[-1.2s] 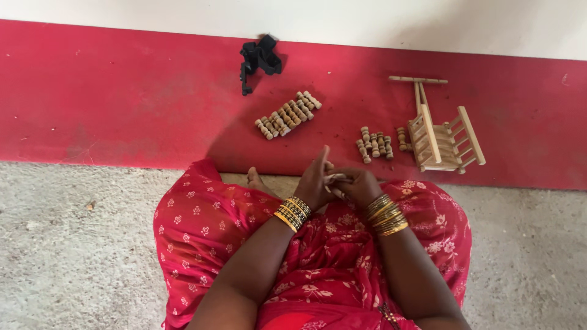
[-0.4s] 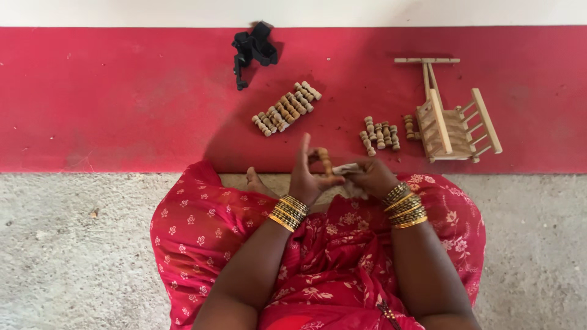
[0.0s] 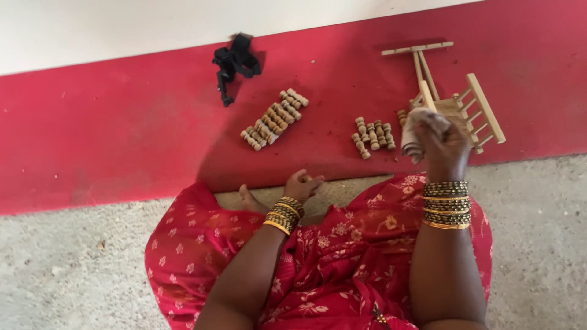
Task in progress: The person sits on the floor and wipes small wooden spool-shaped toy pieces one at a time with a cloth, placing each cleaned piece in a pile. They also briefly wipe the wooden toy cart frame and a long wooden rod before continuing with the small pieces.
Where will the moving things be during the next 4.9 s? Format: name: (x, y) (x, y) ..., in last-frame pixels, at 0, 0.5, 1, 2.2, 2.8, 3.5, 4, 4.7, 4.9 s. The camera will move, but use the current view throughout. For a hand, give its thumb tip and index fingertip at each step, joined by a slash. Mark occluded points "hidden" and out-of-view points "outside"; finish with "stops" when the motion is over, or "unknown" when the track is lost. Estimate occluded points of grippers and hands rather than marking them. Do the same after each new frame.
light grey cloth: (420, 130) (423, 121) (401, 123) (328, 176) (335, 178) (367, 163) (402, 131) (400, 127) (397, 127)
wooden spool piece: (305, 178) (357, 146) stops
wooden spool piece: (250, 140) (250, 140) (251, 140) hidden hidden (307, 181) (347, 161) (357, 146) (357, 146)
left hand: (323, 175)/(306, 167) (329, 152)/(303, 128) (270, 145)/(239, 123) (303, 170)/(319, 178) (339, 202)/(310, 159) (326, 192)/(301, 164) (359, 173)/(334, 138) (287, 141)/(254, 121) (273, 143)/(237, 122)
right hand: (417, 119)/(415, 118) (423, 114)/(424, 107) (402, 114)/(401, 109) (324, 173)/(331, 169) (333, 180)/(329, 171) (357, 163)/(358, 159) (399, 124)/(405, 115) (397, 119)/(401, 111) (394, 120)/(397, 112)

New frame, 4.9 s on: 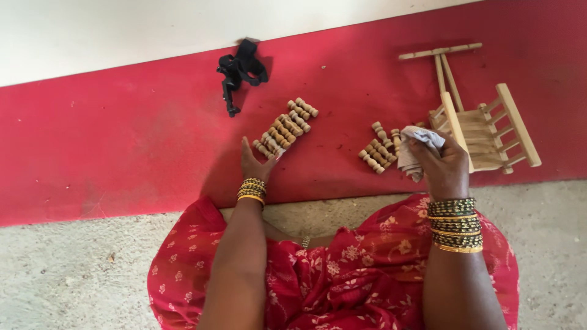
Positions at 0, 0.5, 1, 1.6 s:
light grey cloth: (416, 148) (407, 151) (337, 191) (353, 193)
wooden spool piece: (263, 150) (269, 158) (295, 174) (337, 199)
left hand: (281, 155)/(243, 133) (285, 159)/(253, 146) (316, 190)/(329, 186) (334, 216)/(339, 184)
right hand: (413, 142)/(417, 130) (402, 144)/(404, 138) (333, 186)/(331, 179) (348, 187)/(346, 183)

